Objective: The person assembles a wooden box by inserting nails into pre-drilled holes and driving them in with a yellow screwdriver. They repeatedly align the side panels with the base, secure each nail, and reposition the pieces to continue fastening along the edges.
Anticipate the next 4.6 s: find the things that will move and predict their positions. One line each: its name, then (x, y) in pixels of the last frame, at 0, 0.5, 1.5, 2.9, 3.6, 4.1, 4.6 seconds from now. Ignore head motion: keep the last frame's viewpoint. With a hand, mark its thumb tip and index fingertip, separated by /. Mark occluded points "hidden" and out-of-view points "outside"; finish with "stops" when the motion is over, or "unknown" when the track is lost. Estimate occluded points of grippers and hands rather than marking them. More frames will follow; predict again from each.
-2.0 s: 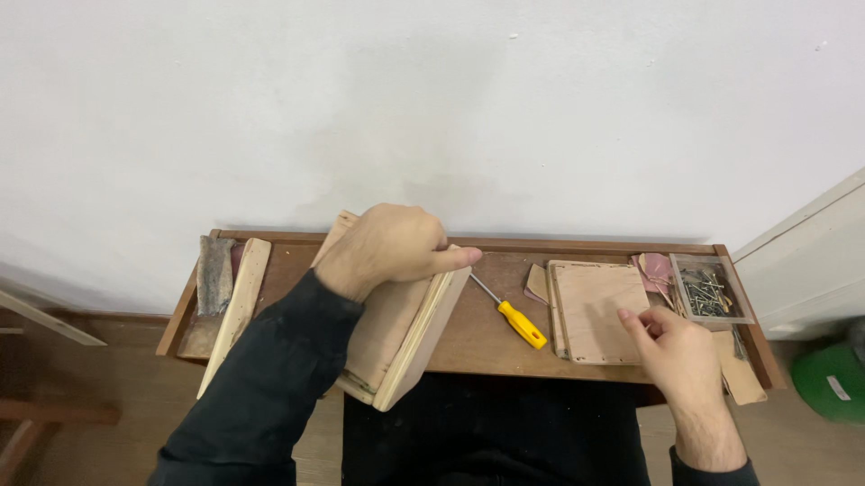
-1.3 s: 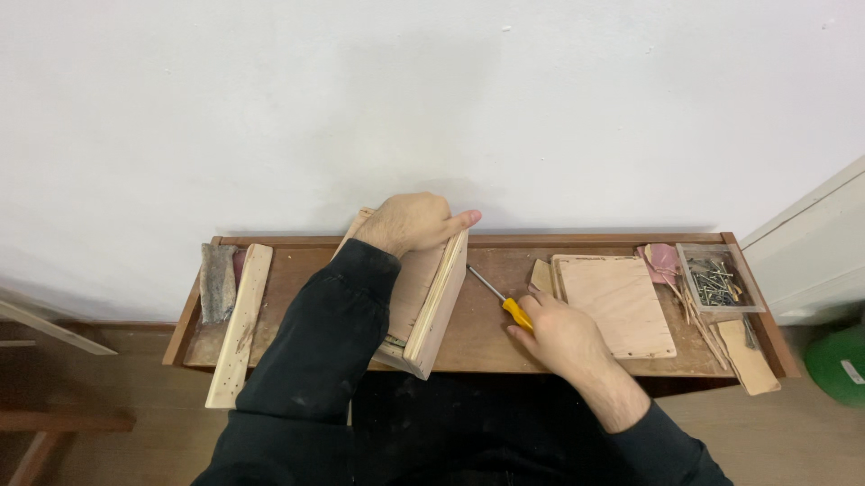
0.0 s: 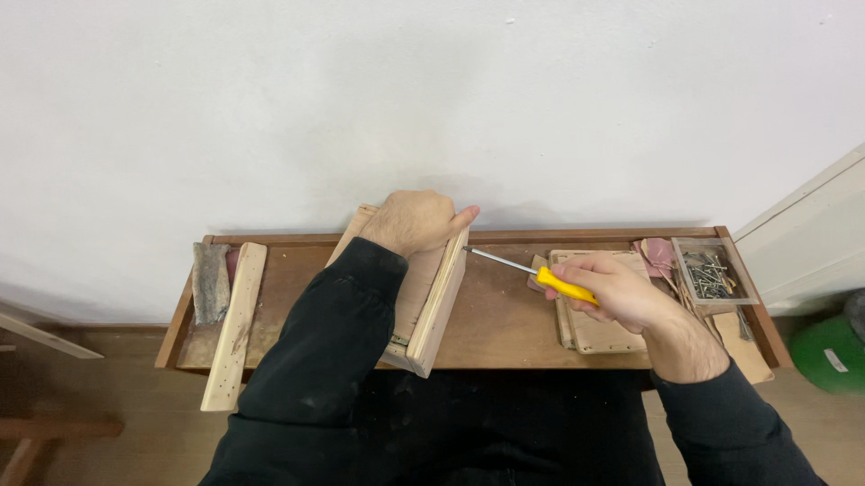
right hand: (553, 263)/(549, 292) (545, 285)/(551, 258) (565, 279)/(560, 269) (562, 273)/(553, 301) (562, 282)/(556, 264) (564, 282)/(563, 269) (557, 282)/(561, 261)

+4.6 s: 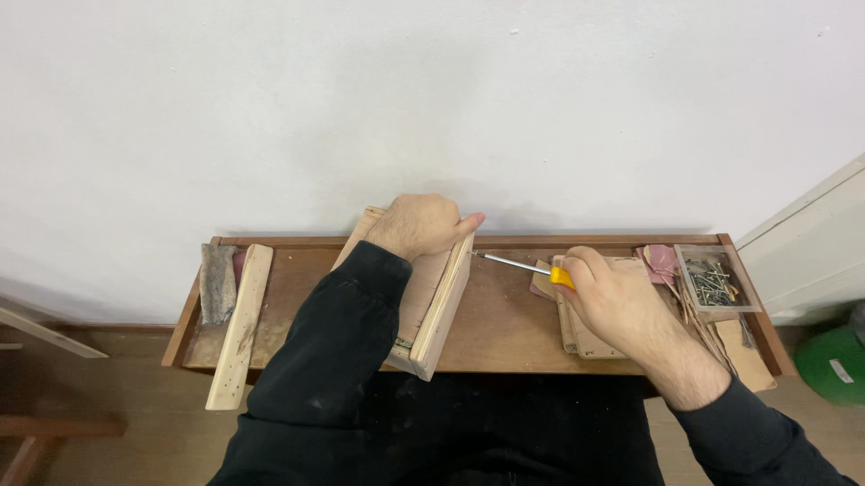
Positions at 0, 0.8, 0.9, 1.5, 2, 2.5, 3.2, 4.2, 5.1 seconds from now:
yellow-handled screwdriver: (556, 274) (555, 269) (554, 272) (508, 307) (523, 317) (523, 317) (517, 308) (525, 343) (524, 300)
partly assembled wooden box: (434, 311) (435, 309) (434, 309) (434, 310) (435, 309) (432, 304) (430, 305) (429, 300) (421, 290)
square plywood panel: (418, 285) (418, 283) (418, 283) (418, 284) (417, 283) (413, 282) (412, 279) (412, 275) (400, 266)
small metal screw: hidden hidden hidden hidden hidden hidden hidden (440, 320) (435, 302)
left hand: (483, 213)/(440, 239) (485, 213)/(441, 238) (485, 214)/(441, 239) (482, 214)/(440, 240) (482, 212)/(441, 239) (478, 216)/(437, 240) (476, 214)/(436, 239) (468, 202)/(426, 234) (446, 186)/(411, 217)
right hand: (560, 286)/(564, 265) (567, 281)/(570, 262) (565, 286)/(571, 268) (514, 313)/(523, 312) (471, 250)/(467, 269) (625, 260)/(622, 256) (528, 327)/(535, 314) (541, 351)/(539, 354) (533, 320)/(525, 307)

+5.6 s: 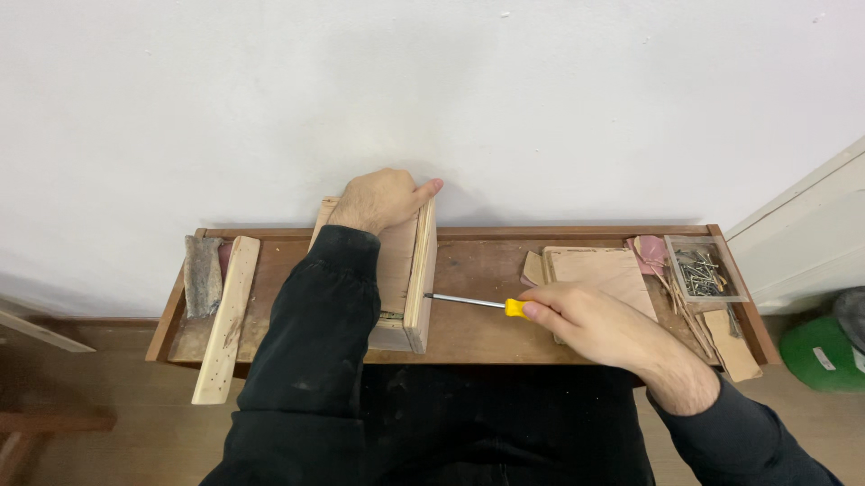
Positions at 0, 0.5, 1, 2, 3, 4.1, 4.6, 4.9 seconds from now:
yellow-handled screwdriver: (511, 308) (511, 296) (512, 297) (514, 300) (516, 304) (523, 318) (479, 286) (494, 305)
right hand: (529, 303)/(513, 297) (520, 305)/(524, 279) (521, 306)/(525, 292) (525, 310)/(525, 289) (520, 314)/(524, 294) (524, 332)/(529, 312) (488, 305)/(496, 303) (436, 288)/(439, 299)

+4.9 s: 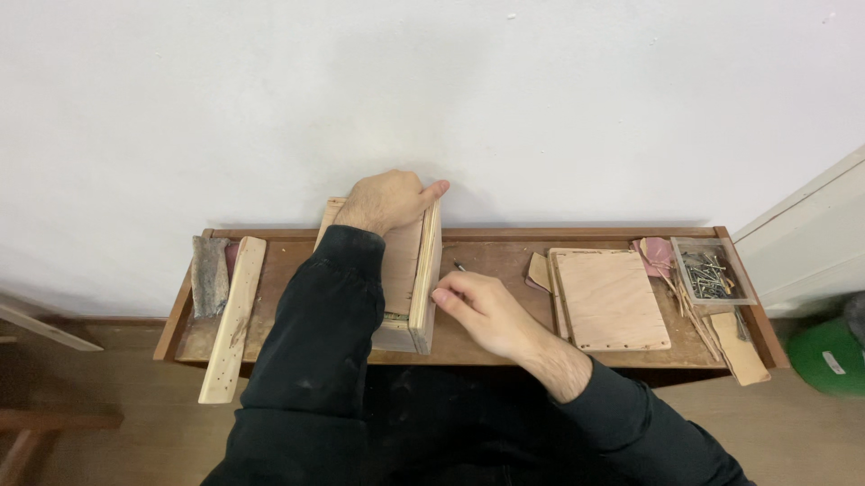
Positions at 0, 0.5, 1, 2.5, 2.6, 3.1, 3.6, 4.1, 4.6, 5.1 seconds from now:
yellow-handled screwdriver: (461, 267) (461, 267) (461, 267) (461, 267) (461, 267) (461, 267) (499, 307) (554, 274) (540, 269) (539, 271)
partly assembled wooden box: (420, 283) (419, 284) (421, 283) (418, 285) (418, 287) (405, 293) (416, 279) stops
square plywood panel: (397, 261) (397, 259) (392, 257) (628, 307) (628, 308) (664, 277) stops
small metal screw: (435, 294) (552, 267) hidden hidden hidden hidden hidden hidden hidden hidden
left hand: (445, 178)/(410, 210) (444, 179)/(408, 213) (439, 178)/(391, 215) (439, 318)/(387, 339) (436, 315)/(385, 336) (454, 218)/(405, 229) (468, 202)/(435, 220) (484, 195)/(440, 228) (468, 188)/(436, 219) (468, 188)/(438, 218)
right hand: (440, 289)/(443, 300) (559, 270)/(555, 270) (712, 276)/(730, 268) (654, 299)/(674, 310) (653, 301)/(675, 318) (617, 298)/(633, 295) (510, 324)/(520, 300) (560, 287)/(563, 280) (548, 273)/(541, 267) (550, 256)/(539, 287)

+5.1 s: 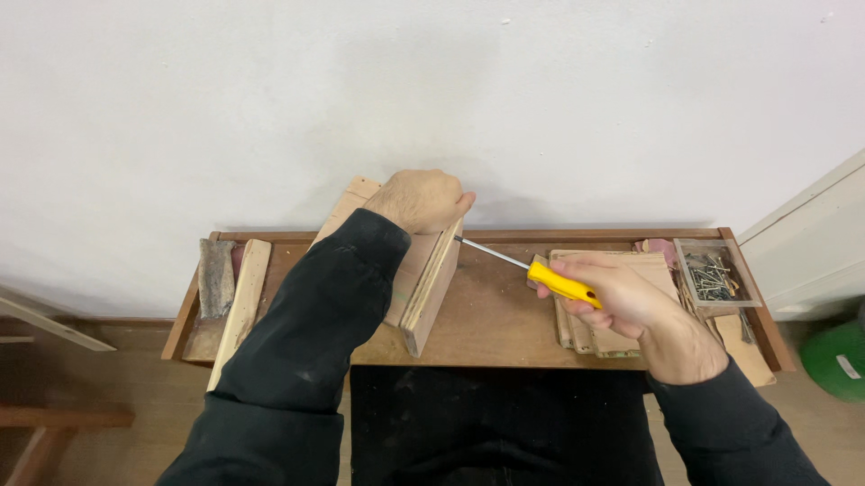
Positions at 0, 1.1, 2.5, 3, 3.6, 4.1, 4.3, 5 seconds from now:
right hand: (549, 257)/(539, 288) (540, 282)/(547, 253) (558, 283)/(553, 262) (561, 279)/(551, 258) (550, 284)/(560, 251) (550, 286)/(562, 251) (559, 288)/(564, 259) (555, 284)/(566, 267)

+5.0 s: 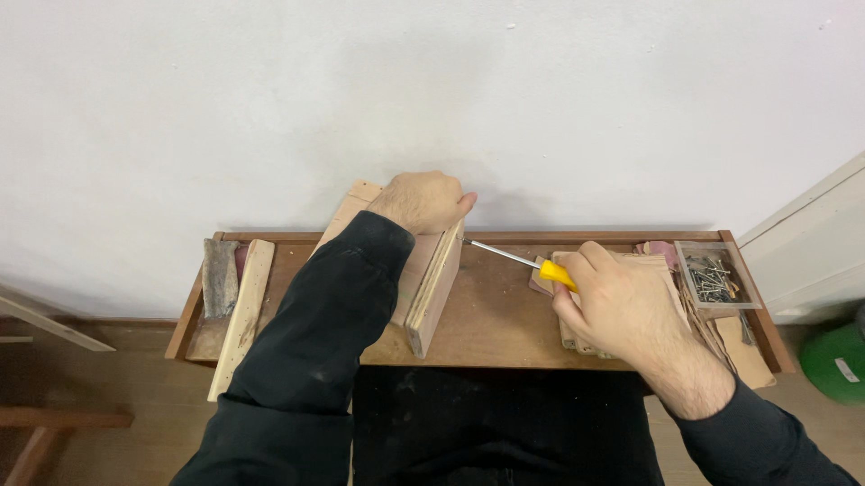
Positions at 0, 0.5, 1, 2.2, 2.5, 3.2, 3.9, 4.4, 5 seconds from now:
yellow-handled screwdriver: (546, 269) (537, 300) (488, 287) (501, 297) (501, 297) (550, 289) (529, 297) stops
right hand: (555, 285)/(567, 268) (540, 317)/(554, 308) (500, 297)/(513, 291) (717, 256)/(724, 259) (546, 314)/(545, 297) (568, 292)/(553, 291) (550, 286)/(535, 296) (552, 287)/(542, 307) (546, 311)/(541, 298)

